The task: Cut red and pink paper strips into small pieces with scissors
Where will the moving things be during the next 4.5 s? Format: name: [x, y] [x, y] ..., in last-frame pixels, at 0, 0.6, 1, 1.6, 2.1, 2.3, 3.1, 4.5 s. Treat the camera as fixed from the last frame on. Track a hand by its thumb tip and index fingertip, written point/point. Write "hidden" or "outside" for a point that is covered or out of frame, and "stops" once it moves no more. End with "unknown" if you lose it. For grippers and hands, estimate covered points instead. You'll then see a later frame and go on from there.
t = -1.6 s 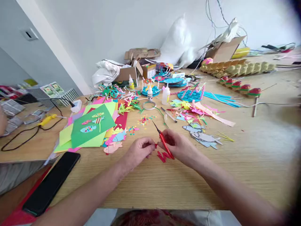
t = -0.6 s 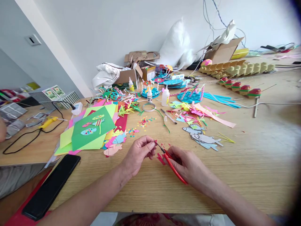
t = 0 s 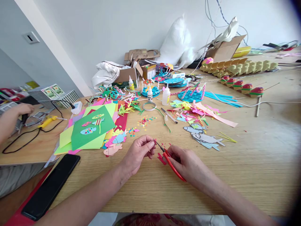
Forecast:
red-handled scissors: [168, 158] [162, 141] [160, 142] [165, 139] [171, 159] [168, 159] [166, 159] [175, 142]
short red paper strip: [155, 142] [157, 149] [158, 150] [159, 148] [155, 140] [155, 142] [155, 144] [154, 145]
left hand: [155, 143]/[155, 145] [158, 150]/[157, 153] [159, 152]/[160, 154] [160, 148]/[159, 152] [156, 142]/[155, 146] [157, 144]/[156, 146] [156, 145]/[155, 147] [153, 145]/[155, 148]
right hand: [165, 155]/[170, 163] [160, 147]/[160, 144] [159, 149]/[159, 146] [161, 146]/[163, 142] [167, 156]/[175, 163] [166, 155]/[172, 161] [165, 157]/[170, 161] [167, 142]/[173, 148]

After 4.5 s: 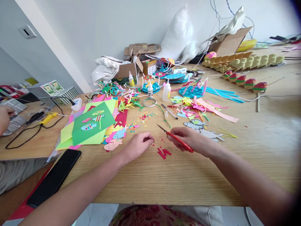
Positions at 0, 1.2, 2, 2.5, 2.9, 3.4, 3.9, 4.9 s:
red-handled scissors: [175, 137] [182, 123] [181, 124] [180, 126] stops
left hand: [153, 141]/[155, 144] [162, 139]/[165, 142] [156, 139]/[157, 142] [152, 143]/[153, 147] [152, 143]/[154, 145] [154, 143]/[153, 146] [150, 137]/[150, 140] [151, 142]/[152, 145]
right hand: [167, 137]/[172, 143] [176, 122]/[178, 127] [175, 123]/[177, 128] [174, 124]/[177, 129] stops

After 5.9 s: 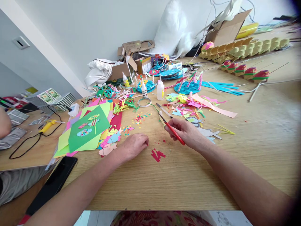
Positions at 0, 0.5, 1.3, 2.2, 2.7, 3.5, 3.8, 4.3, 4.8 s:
tiny red paper pieces: [147, 144] [149, 144] [136, 119] [139, 118] stops
left hand: [145, 144]/[147, 146] [146, 143]/[146, 147] [133, 118]/[135, 120] [146, 144]/[147, 145] [146, 143]/[146, 145] [154, 148]/[154, 149] [154, 148]/[153, 149] [153, 145]/[152, 148] [136, 117]/[137, 118]

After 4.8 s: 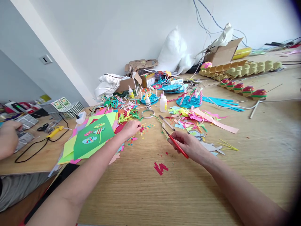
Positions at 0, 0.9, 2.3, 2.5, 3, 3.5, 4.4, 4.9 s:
red-handled scissors: [174, 142] [174, 141] [174, 141] [174, 141] [166, 147] [165, 149] [165, 150] [174, 173]
short red paper strip: [161, 168] [161, 168] [159, 165] [157, 157] [158, 154] [158, 154] [157, 156] [151, 156]
left hand: [140, 127]/[140, 129] [157, 159]/[159, 160] [156, 162]/[156, 166] [155, 156]/[156, 159] [157, 155]/[158, 156] [157, 154]/[159, 151] [156, 156]/[156, 160] [151, 156]/[150, 159]
right hand: [168, 140]/[172, 145] [168, 139]/[173, 144] [167, 140]/[172, 144] [167, 142]/[172, 144] [160, 158]/[163, 151] [159, 154]/[163, 151] [158, 155]/[162, 151] [167, 167]/[173, 175]

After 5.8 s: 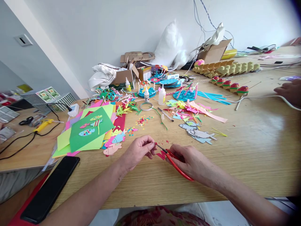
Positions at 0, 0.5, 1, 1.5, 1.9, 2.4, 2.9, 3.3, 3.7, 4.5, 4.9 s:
red-handled scissors: [172, 161] [170, 159] [167, 160] [167, 152] [158, 143] [155, 145] [162, 153] stops
short red paper strip: [156, 144] [154, 144] [152, 146] [151, 146] [154, 150] [154, 151] [146, 140] [146, 140] [147, 141] stops
left hand: [158, 144]/[156, 147] [157, 144]/[154, 147] [152, 146]/[152, 149] [152, 146]/[152, 148] [156, 150]/[155, 152] [154, 154]/[155, 157] [147, 142]/[148, 144] [147, 141]/[148, 144] [149, 142]/[149, 146] stops
right hand: [168, 156]/[172, 162] [167, 155]/[172, 161] [165, 156]/[172, 162] [161, 151]/[165, 155] [154, 149]/[157, 147] [154, 151]/[155, 148] [157, 152]/[162, 156] [157, 151]/[162, 156] [160, 152]/[165, 156] stops

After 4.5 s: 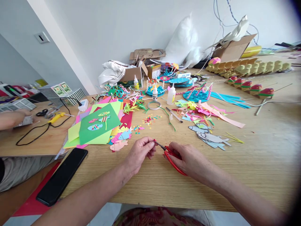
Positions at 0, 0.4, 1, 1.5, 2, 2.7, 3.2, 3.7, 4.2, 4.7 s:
red-handled scissors: [169, 156] [169, 155] [169, 151] [161, 145] [165, 140] [173, 156] [169, 157] [169, 157] [170, 159] [180, 126]
short red paper strip: [155, 141] [155, 141] [157, 145] [160, 151] [159, 148] [154, 140] [155, 141] [155, 143] [153, 146] [168, 143]
left hand: [157, 143]/[157, 146] [157, 143]/[156, 146] [159, 148]/[157, 151] [161, 155]/[160, 158] [160, 150]/[159, 153] [156, 141]/[154, 145] [156, 142]/[155, 145] [157, 144]/[155, 146] [154, 145]/[152, 148] [166, 143]/[169, 146]
right hand: [167, 152]/[172, 158] [167, 152]/[172, 158] [166, 154]/[169, 154] [160, 149]/[161, 148] [162, 146]/[163, 143] [170, 152]/[175, 158] [166, 153]/[172, 160] [167, 154]/[172, 159] [168, 156]/[173, 162] [179, 123]/[182, 129]

